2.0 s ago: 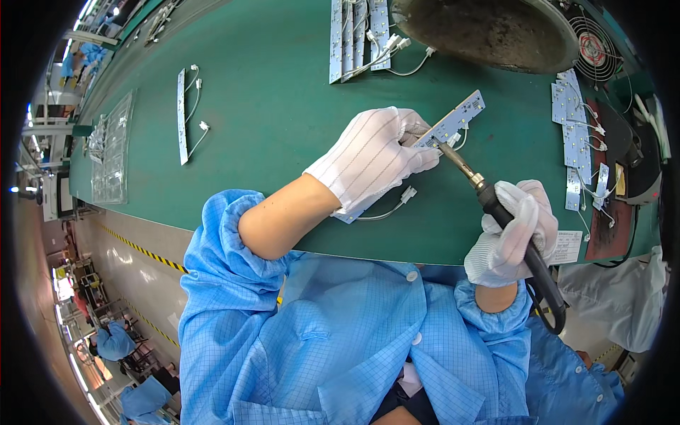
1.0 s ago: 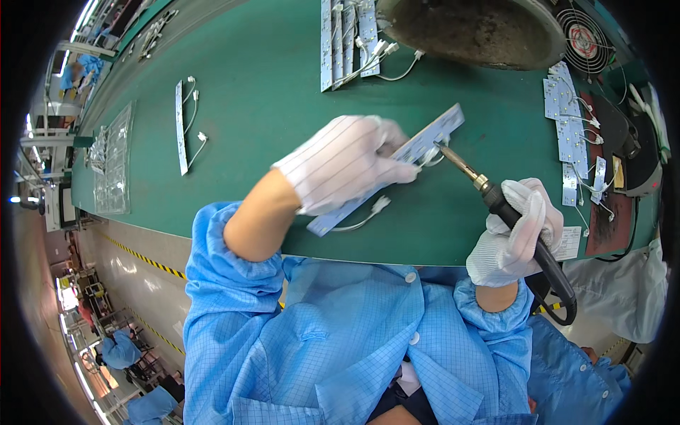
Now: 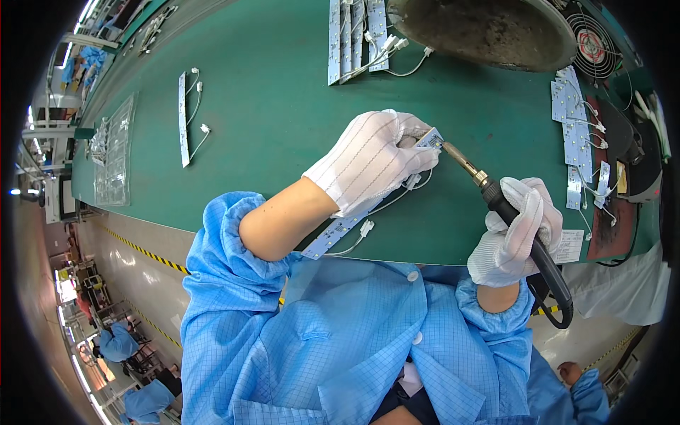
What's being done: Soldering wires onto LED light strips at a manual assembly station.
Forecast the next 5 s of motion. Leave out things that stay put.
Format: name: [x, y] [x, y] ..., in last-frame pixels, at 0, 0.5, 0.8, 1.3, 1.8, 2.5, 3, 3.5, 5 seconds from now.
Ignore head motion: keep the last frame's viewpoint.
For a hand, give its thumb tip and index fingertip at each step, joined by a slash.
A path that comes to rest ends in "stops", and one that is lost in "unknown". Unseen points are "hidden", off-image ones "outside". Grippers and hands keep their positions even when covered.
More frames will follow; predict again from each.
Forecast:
black-handled soldering iron: [507, 210] [515, 210] [509, 210] [505, 208] [519, 200] [520, 194] [520, 194] [515, 190] [492, 211]
LED strip with white wires: [374, 193] [375, 191] [374, 191] [374, 190] [363, 187] [187, 117] [176, 110] stops
LED strip with white wires: [334, 38] [334, 38] [334, 38] [334, 38] [334, 38] [334, 38] [334, 38] outside [429, 137]
left hand: [433, 159]/[418, 144] [429, 157]/[416, 144] [430, 154]/[417, 142] [432, 156]/[417, 141] [343, 219]/[355, 176] [198, 108]/[189, 108] [344, 44]/[313, 31] [318, 20]/[316, 16] [424, 155]/[436, 135]
right hand: [497, 192]/[528, 187] [516, 199]/[533, 186] [501, 198]/[533, 187] [502, 190]/[528, 180] [517, 190]/[535, 169] [524, 181]/[540, 164] [521, 176]/[526, 156] [508, 173]/[529, 159] [497, 199]/[501, 193]

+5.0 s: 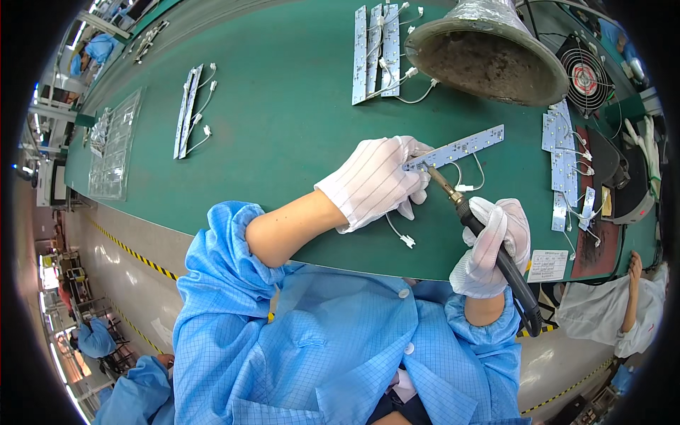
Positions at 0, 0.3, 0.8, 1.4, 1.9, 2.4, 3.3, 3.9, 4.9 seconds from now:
black-handled soldering iron: [480, 231] [483, 230] [482, 236] [509, 228] [496, 234] [490, 233] [492, 233] [500, 234] [499, 229]
LED strip with white wires: [425, 161] [425, 160] [423, 162] [415, 184] [411, 174] [413, 177] [412, 174] [404, 181] [383, 214]
left hand: [419, 178]/[431, 160] [419, 177]/[427, 160] [421, 181]/[424, 158] [398, 204]/[387, 154] [428, 182]/[418, 169] [425, 184]/[419, 172] [430, 181]/[417, 165] [422, 189]/[403, 172] [434, 188]/[434, 164]
right hand: [485, 219]/[489, 214] [483, 218]/[496, 207] [473, 223]/[491, 206] [511, 219]/[524, 202] [491, 217]/[517, 212] [497, 226]/[500, 221] [489, 226]/[511, 211] [505, 225]/[507, 213] [494, 216]/[523, 208]

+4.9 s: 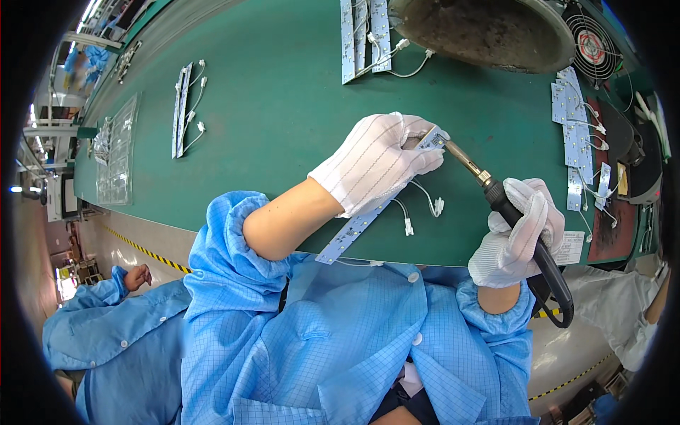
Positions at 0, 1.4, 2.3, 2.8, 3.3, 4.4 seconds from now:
black-handled soldering iron: [509, 210] [506, 210] [536, 188] [532, 186] [526, 192] [527, 193]
LED strip with white wires: [382, 197] [383, 193] [382, 186] [170, 117] stops
left hand: [436, 166]/[435, 140] [436, 161]/[427, 135] [370, 215]/[353, 187] [172, 118]/[166, 123] [297, 17]/[286, 13] outside
right hand: [503, 195]/[534, 187] [509, 197]/[526, 189] [554, 181]/[543, 161] [552, 183]/[538, 159] [537, 181]/[529, 161] [530, 169]/[517, 156]

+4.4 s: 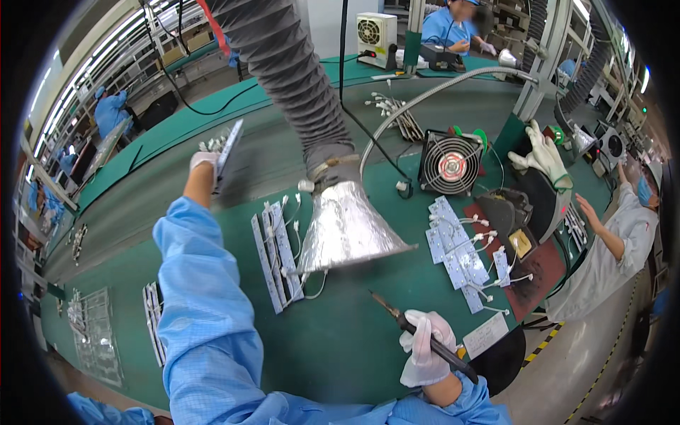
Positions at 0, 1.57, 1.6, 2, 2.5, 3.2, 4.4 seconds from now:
bundle of wired LED strips: [225, 155] [219, 315] [216, 309] [251, 264] [251, 267] [253, 273] [253, 273]
LED strip with white wires: hidden hidden hidden [235, 256] [234, 266] [238, 266] [335, 341]
left hand: [218, 153]/[214, 160] [270, 327]/[248, 312] [266, 323]/[243, 307] [288, 301]/[272, 275] [255, 286]/[243, 262] [247, 279]/[231, 279] [326, 364]/[314, 327]

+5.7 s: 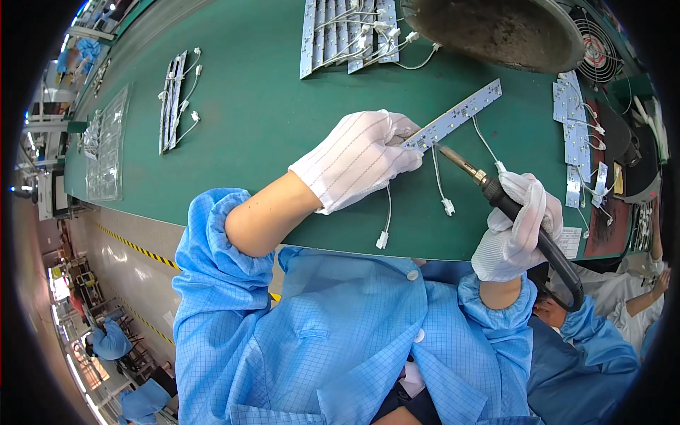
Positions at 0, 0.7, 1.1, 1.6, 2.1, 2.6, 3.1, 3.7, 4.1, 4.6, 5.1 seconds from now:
black-handled soldering iron: [508, 204] [499, 207] [524, 199] [507, 215] [496, 200] [495, 203] [504, 204] [498, 205] [492, 203] [519, 192] [504, 198]
LED strip with white wires: [423, 139] [421, 140] [416, 147] [415, 137] [398, 142] [402, 148] [401, 146] [400, 146] [397, 146] [376, 175] [367, 181]
left hand: [414, 162]/[408, 148] [413, 159]/[408, 141] [392, 167]/[362, 128] [405, 130]/[401, 121] [409, 148]/[403, 130] [419, 155]/[412, 139] [418, 149]/[407, 133] [418, 151]/[407, 133] [417, 149]/[404, 131] [430, 140]/[408, 109] [428, 157]/[419, 137]
right hand: [498, 187]/[529, 179] [490, 189]/[515, 174] [531, 190]/[545, 167] [498, 171]/[511, 160] [492, 188]/[504, 164] [482, 197]/[513, 172] [493, 191]/[520, 172] [490, 192]/[520, 176] [488, 192]/[515, 174] [514, 180]/[543, 166] [498, 186]/[529, 173]

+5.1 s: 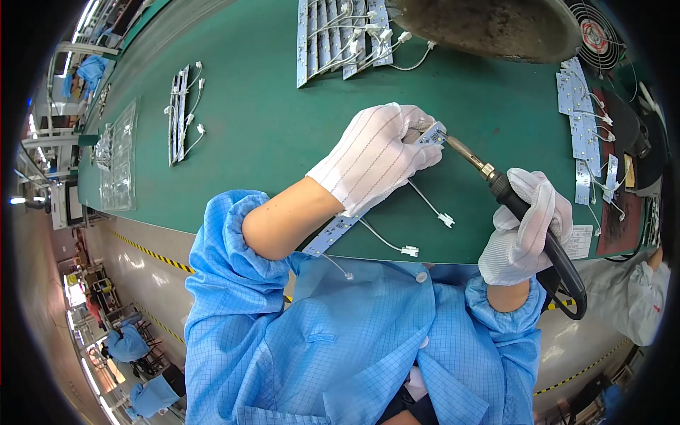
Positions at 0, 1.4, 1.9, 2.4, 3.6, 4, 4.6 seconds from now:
black-handled soldering iron: [514, 202] [509, 205] [532, 196] [536, 196] [521, 186] [494, 186] [491, 183]
LED strip with white wires: [375, 189] [376, 187] [363, 191] [162, 129] [151, 131] hidden hidden
left hand: [436, 162]/[428, 141] [430, 154]/[419, 135] [370, 210]/[373, 166] [169, 117]/[169, 120] outside outside unknown
right hand: [508, 189]/[539, 176] [501, 189]/[533, 175] [536, 186]/[555, 165] [527, 179]/[556, 162] [521, 166]/[514, 150] [472, 151]/[475, 145] [482, 156]/[494, 170]

